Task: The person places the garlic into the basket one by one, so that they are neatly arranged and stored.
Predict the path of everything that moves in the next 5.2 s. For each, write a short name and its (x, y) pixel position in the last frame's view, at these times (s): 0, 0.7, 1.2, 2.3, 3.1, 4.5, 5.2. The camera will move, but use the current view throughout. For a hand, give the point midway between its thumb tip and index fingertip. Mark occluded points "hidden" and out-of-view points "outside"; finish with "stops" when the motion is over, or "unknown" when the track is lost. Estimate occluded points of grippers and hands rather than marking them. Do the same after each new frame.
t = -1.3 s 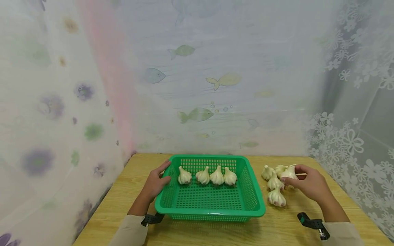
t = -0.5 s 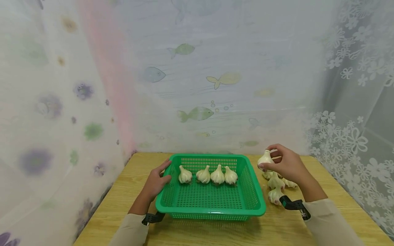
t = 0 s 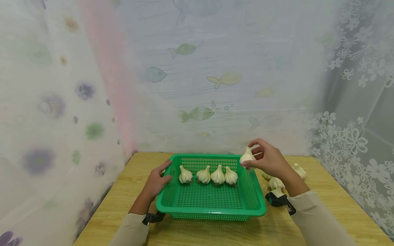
white garlic bulb: (247, 159) (225, 163) (212, 168) (193, 183) (187, 187) (186, 188) (183, 186)
right hand: (243, 156) (220, 160) (207, 167) (189, 179) (185, 182) (188, 187) (185, 185)

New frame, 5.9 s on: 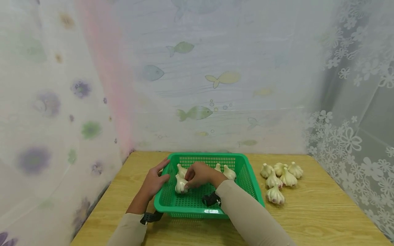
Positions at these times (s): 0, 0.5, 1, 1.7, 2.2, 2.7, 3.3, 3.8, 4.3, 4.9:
right hand: (183, 184) (184, 174) (202, 170) (244, 168) (267, 173) (275, 181) (276, 187) (273, 189) stops

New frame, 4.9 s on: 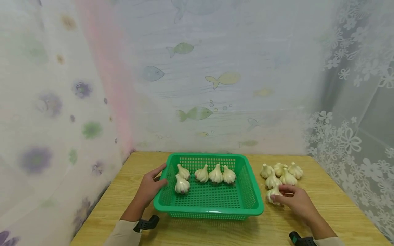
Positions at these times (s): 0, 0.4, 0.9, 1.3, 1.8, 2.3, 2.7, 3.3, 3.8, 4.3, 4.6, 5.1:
white garlic bulb: (275, 195) (274, 189) (273, 181) (269, 172) (260, 166) (248, 161) (237, 161) (221, 164) (212, 170) (203, 180) (200, 185) (200, 189)
right hand: (273, 191) (274, 185) (272, 175) (269, 168) (260, 162) (247, 158) (235, 158) (219, 162) (210, 167) (200, 178) (197, 182) (197, 185)

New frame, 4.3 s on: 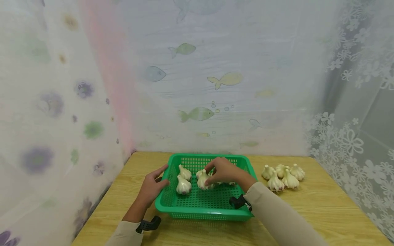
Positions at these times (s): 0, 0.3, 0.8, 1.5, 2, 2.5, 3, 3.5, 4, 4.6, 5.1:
white garlic bulb: (205, 181) (202, 185) (201, 190) (199, 188) stops
right hand: (202, 179) (199, 183) (199, 186) (196, 184) (194, 184) (198, 181) (207, 177) (216, 172) (229, 168) (258, 163) (280, 165)

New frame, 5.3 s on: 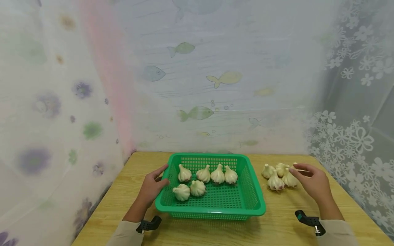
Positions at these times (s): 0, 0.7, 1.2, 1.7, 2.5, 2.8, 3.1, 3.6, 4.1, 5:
white garlic bulb: (289, 180) (290, 178) (290, 178) (291, 178) (294, 172) (293, 168) (293, 165) (291, 161) (287, 158) (262, 149)
right hand: (289, 167) (288, 176) (290, 177) (290, 178) (293, 171) (293, 168) (294, 166) (291, 161) (287, 157) (262, 149)

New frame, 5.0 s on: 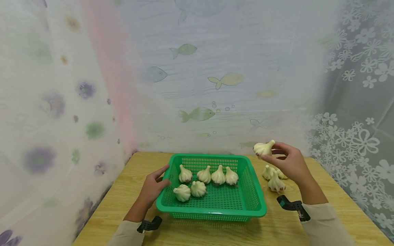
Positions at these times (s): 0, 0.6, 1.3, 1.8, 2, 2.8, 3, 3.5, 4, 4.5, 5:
white garlic bulb: (263, 149) (242, 152) (224, 166) (217, 175) (217, 178) (216, 187) stops
right hand: (263, 150) (242, 152) (222, 165) (215, 173) (215, 175) (213, 183) (213, 183) (211, 185) (210, 184) (210, 184) (211, 180)

